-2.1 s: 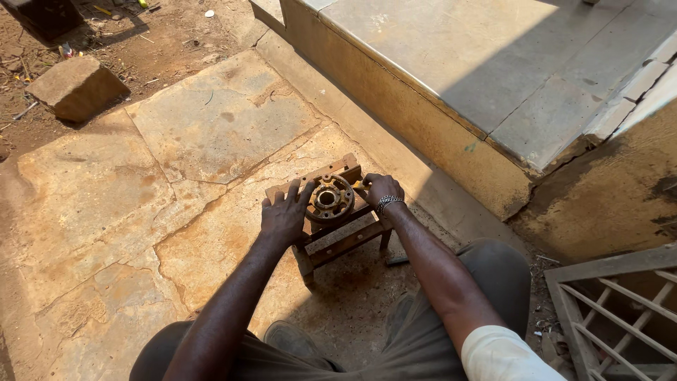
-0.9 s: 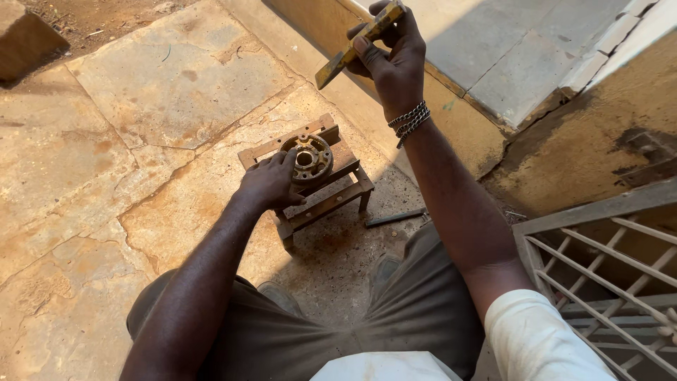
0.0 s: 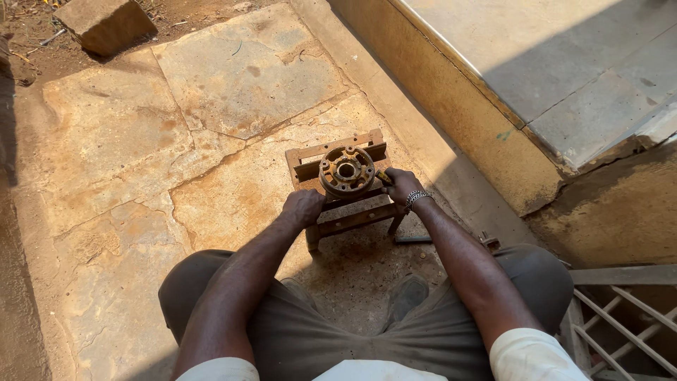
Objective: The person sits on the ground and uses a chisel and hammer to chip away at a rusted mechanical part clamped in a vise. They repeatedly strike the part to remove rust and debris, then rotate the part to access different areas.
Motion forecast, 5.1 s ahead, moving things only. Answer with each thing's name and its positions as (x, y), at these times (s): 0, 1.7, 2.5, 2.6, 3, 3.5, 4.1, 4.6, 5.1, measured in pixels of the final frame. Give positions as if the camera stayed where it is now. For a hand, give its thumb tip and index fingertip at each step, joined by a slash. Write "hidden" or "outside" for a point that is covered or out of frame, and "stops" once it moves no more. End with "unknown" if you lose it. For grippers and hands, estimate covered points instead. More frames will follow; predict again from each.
yellow steel chisel: (384, 178) (397, 218) (365, 141) (364, 142) (346, 148) (347, 141) (332, 127) (327, 132) (336, 124)
rusty round flanged hub: (347, 171) (347, 171) (336, 175) (337, 177) (335, 179) (334, 173) stops
rusty metal stand: (347, 190) (334, 185) stops
right hand: (380, 190)/(383, 177) (403, 225)/(393, 211) (365, 130)/(370, 125) (364, 133)/(369, 128) (342, 138)/(348, 130) (342, 138)/(350, 127) (329, 133)/(336, 105) stops

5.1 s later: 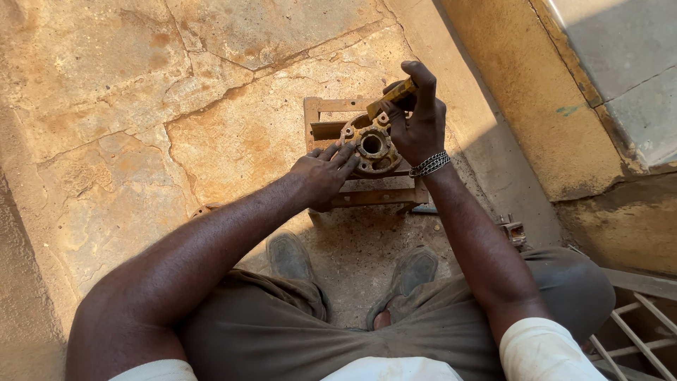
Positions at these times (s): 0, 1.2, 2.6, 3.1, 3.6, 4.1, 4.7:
yellow steel chisel: (390, 97) (393, 99) (397, 113) (420, 99) (411, 116) (410, 116) (407, 104)
right hand: (382, 104)/(398, 75) (385, 105)/(405, 75) (392, 107)/(412, 78) (403, 102)/(430, 76) (395, 111)/(423, 85) (402, 117)/(431, 88) (402, 107)/(424, 79)

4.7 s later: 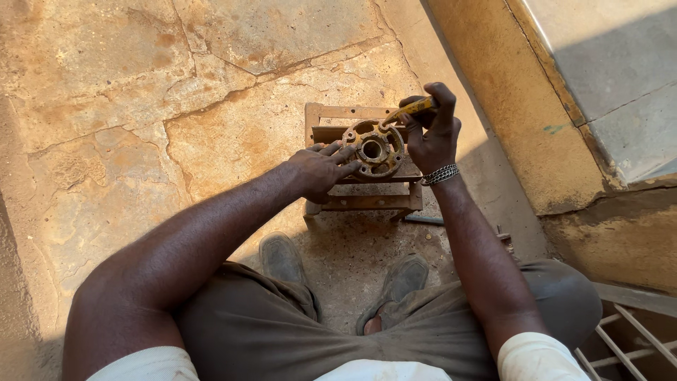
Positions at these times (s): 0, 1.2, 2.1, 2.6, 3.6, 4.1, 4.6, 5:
yellow steel chisel: (408, 110) (421, 105) (421, 111) (407, 125) (418, 118) (410, 126) (428, 115) (405, 132)
right hand: (404, 112)/(426, 87) (409, 109)/(427, 86) (413, 113)/(434, 90) (405, 124)/(423, 100) (413, 124)/(434, 100) (408, 127)/(428, 100) (416, 119)/(438, 93) (399, 133)/(420, 100)

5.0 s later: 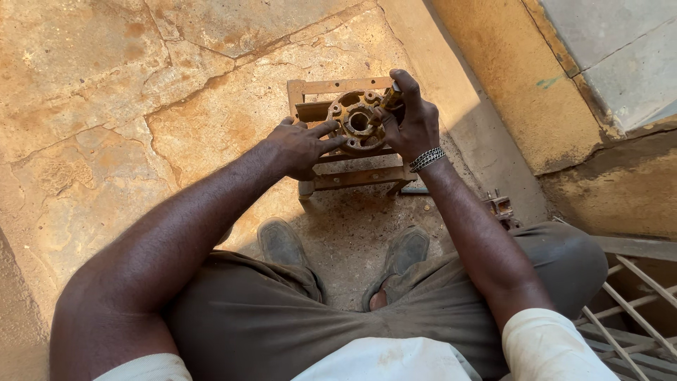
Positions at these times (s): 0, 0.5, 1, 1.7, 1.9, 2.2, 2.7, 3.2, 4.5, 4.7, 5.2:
yellow steel chisel: (386, 104) (413, 81) (391, 104) (397, 93) (386, 103) (388, 104) (404, 98) (396, 105) (402, 95) (395, 104) (385, 109)
right hand: (381, 106)/(398, 68) (397, 87)/(428, 61) (385, 98)/(408, 68) (387, 97)/(403, 68) (381, 104)/(391, 71) (385, 107)/(396, 71) (394, 99)/(418, 64) (386, 107)/(405, 70) (383, 99)/(409, 65) stops

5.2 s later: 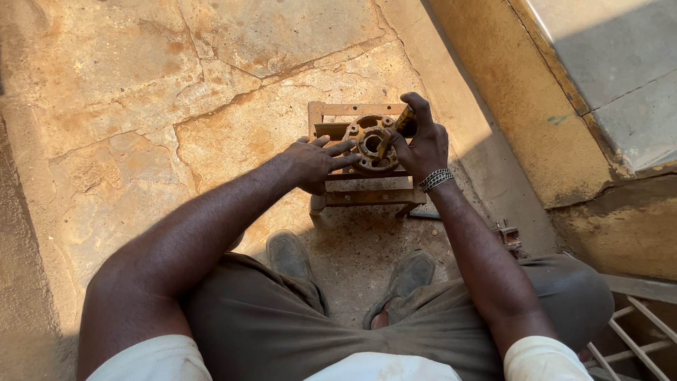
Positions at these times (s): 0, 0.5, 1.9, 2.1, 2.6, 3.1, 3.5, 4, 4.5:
yellow steel chisel: (396, 129) (412, 115) (398, 131) (417, 114) (391, 129) (382, 130) (382, 127) (387, 124) (413, 113)
left hand: (322, 200)/(360, 158) (322, 199)/(361, 158) (322, 189)/(360, 156) stops
right hand: (394, 121)/(419, 91) (399, 118)/(422, 93) (395, 122)/(419, 96) (398, 114)/(426, 93) (377, 124)/(394, 100) (378, 122)/(391, 99) (380, 121)/(385, 96) (381, 119)/(401, 97) (401, 112)/(430, 90)

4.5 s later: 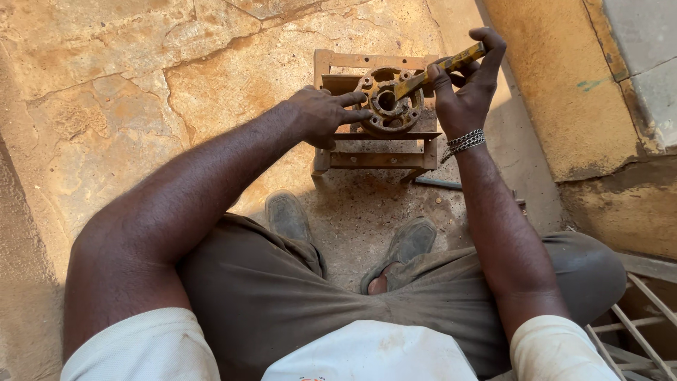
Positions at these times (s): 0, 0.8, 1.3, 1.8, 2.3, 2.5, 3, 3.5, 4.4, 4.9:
yellow steel chisel: (439, 70) (404, 84) (416, 79) (416, 79) (415, 77) (402, 88) (422, 72) (419, 80) (403, 78) (427, 53)
right hand: (425, 68)/(464, 42) (399, 74)/(433, 49) (407, 76)/(439, 42) (407, 79)/(435, 51) (406, 80)/(432, 53) (399, 89)/(418, 56) (414, 72)/(440, 50) (416, 79)/(441, 52) (400, 68)/(426, 43) (411, 53)/(447, 27)

